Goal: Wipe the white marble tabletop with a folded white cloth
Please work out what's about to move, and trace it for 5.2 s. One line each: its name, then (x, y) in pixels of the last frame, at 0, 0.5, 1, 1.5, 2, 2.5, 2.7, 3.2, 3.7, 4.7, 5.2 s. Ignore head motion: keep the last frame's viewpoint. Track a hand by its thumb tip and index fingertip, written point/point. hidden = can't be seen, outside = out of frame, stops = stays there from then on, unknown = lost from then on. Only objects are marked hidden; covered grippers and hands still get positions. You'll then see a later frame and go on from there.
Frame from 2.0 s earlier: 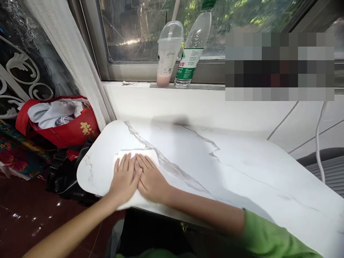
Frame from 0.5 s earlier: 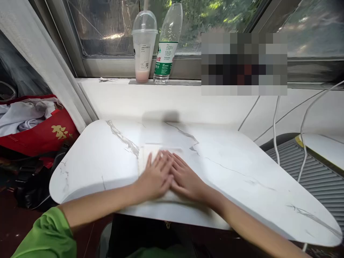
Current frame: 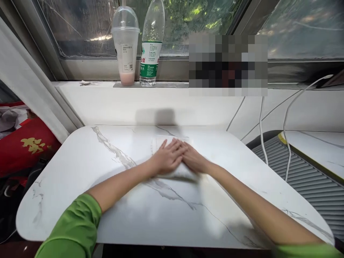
folded white cloth: (174, 158) (173, 145) (261, 207) (240, 162) (220, 138) (217, 143) (216, 152) (207, 197) (193, 161) (179, 205) (160, 165)
left hand: (181, 158)/(187, 147) (181, 147)/(175, 135) (290, 223)/(262, 187) (258, 166)/(243, 149) (231, 139)/(222, 128) (229, 145)/(221, 133) (229, 157)/(222, 143) (227, 212)/(217, 182) (206, 153)/(200, 146) (187, 202)/(185, 180) (160, 160)/(161, 149)
right hand: (175, 155)/(167, 144) (177, 139)/(172, 132) (264, 200)/(252, 177) (245, 155)/(232, 144) (223, 131)/(215, 125) (223, 137)/(215, 130) (223, 147)/(214, 138) (217, 190)/(206, 169) (202, 155)/(193, 145) (186, 200)/(181, 174) (163, 160)/(160, 148)

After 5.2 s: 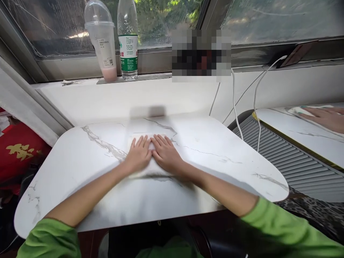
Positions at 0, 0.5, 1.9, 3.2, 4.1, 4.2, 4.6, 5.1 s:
folded white cloth: (151, 155) (137, 131) (112, 142) (90, 188) (82, 140) (84, 138) (84, 141) (110, 197)
left hand: (150, 149)/(151, 139) (136, 125)/(138, 120) (110, 130)/(114, 128) (88, 182)/(91, 164) (80, 135)/(83, 128) (82, 132)/(85, 126) (83, 136)/(85, 129) (107, 190)/(108, 169)
right hand: (153, 149)/(150, 139) (139, 126)/(138, 120) (110, 137)/(112, 127) (88, 184)/(89, 168) (79, 137)/(80, 130) (81, 134)/(82, 128) (83, 138)/(83, 131) (110, 195)/(103, 176)

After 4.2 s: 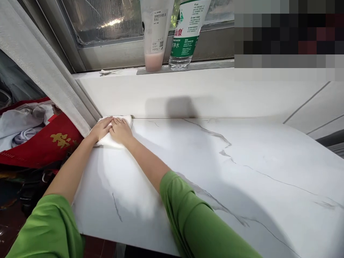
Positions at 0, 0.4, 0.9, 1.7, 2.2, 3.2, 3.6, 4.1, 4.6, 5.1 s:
folded white cloth: (113, 132) (113, 135) (145, 211) (152, 131) (179, 177) (201, 134) (204, 139) (319, 229) outside (282, 137)
left hand: (112, 125)/(114, 119) (113, 130)/(115, 122) (142, 202)/(142, 176) (151, 125)/(152, 116) (188, 179)/(185, 156) (204, 129)/(199, 117) (211, 139)/(205, 127) outside/(338, 209) outside (315, 141)/(296, 124)
right hand: (111, 128)/(112, 121) (114, 132)/(113, 124) (145, 209)/(137, 183) (153, 127)/(147, 120) (183, 177)/(170, 159) (202, 124)/(190, 119) (211, 133)/(201, 123) (335, 222)/(307, 187) outside/(322, 163) (296, 127)/(273, 118)

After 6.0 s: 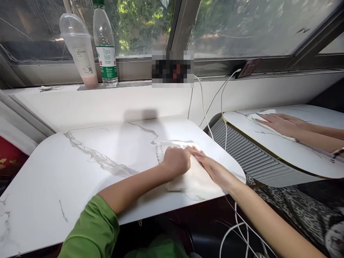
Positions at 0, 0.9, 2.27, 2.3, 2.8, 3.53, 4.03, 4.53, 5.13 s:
folded white cloth: (182, 165) (162, 130) (155, 144) (154, 141) (147, 138) (131, 156) (123, 138) (116, 207) (92, 147)
left hand: (184, 160)/(183, 160) (162, 124)/(162, 122) (155, 139)/(154, 131) (153, 136)/(153, 129) (145, 135)/(144, 129) (130, 152)/(130, 143) (121, 135)/(123, 130) (114, 201)/(119, 181) (91, 144)/(94, 134)
right hand: (195, 156)/(185, 147) (165, 126)/(162, 121) (156, 137)/(154, 130) (155, 135)/(153, 128) (148, 134)/(145, 128) (134, 150)/(130, 142) (125, 134)/(122, 129) (123, 204)/(114, 178) (93, 147)/(92, 138)

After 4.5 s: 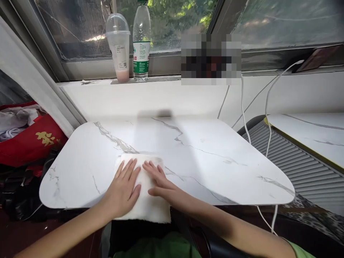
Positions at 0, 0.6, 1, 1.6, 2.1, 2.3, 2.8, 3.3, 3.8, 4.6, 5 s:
folded white cloth: (141, 188) (118, 135) (117, 135) (70, 186) (91, 138) (97, 132) (105, 150) (126, 160) (131, 129) (164, 172) (158, 129)
left hand: (140, 183)/(144, 167) (118, 132)/(120, 124) (117, 134)/(118, 125) (67, 181)/(75, 164) (87, 134)/(94, 127) (95, 127)/(101, 121) (99, 147)/(103, 135) (122, 157)/(126, 142) (128, 125)/(130, 119) (166, 164)/(168, 150) (155, 124)/(157, 119)
right hand: (148, 186)/(140, 163) (120, 135)/(118, 127) (117, 135)/(117, 127) (65, 189)/(71, 168) (89, 134)/(91, 126) (97, 126)/(102, 120) (103, 147)/(104, 137) (125, 157)/(123, 144) (131, 125)/(129, 118) (167, 164)/(160, 148) (159, 123)/(155, 118)

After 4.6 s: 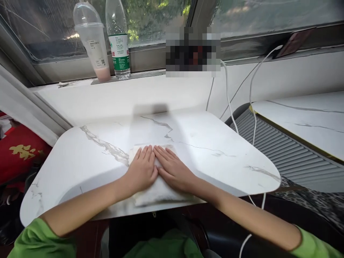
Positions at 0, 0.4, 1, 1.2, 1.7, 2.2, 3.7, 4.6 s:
folded white cloth: (155, 174) (147, 128) (170, 152) (209, 170) (221, 154) (201, 122) (165, 131) (162, 155)
left hand: (156, 166)/(157, 150) (144, 123)/(146, 118) (180, 155)/(171, 138) (232, 181)/(208, 150) (250, 162)/(226, 139) (215, 123)/(204, 112) (169, 126)/(168, 119) (165, 152)/(164, 140)
right hand: (157, 165)/(150, 149) (147, 122)/(143, 117) (171, 147)/(165, 133) (212, 165)/(202, 147) (229, 148)/(217, 135) (204, 116)/(197, 110) (170, 122)/(165, 118) (166, 150)/(161, 136)

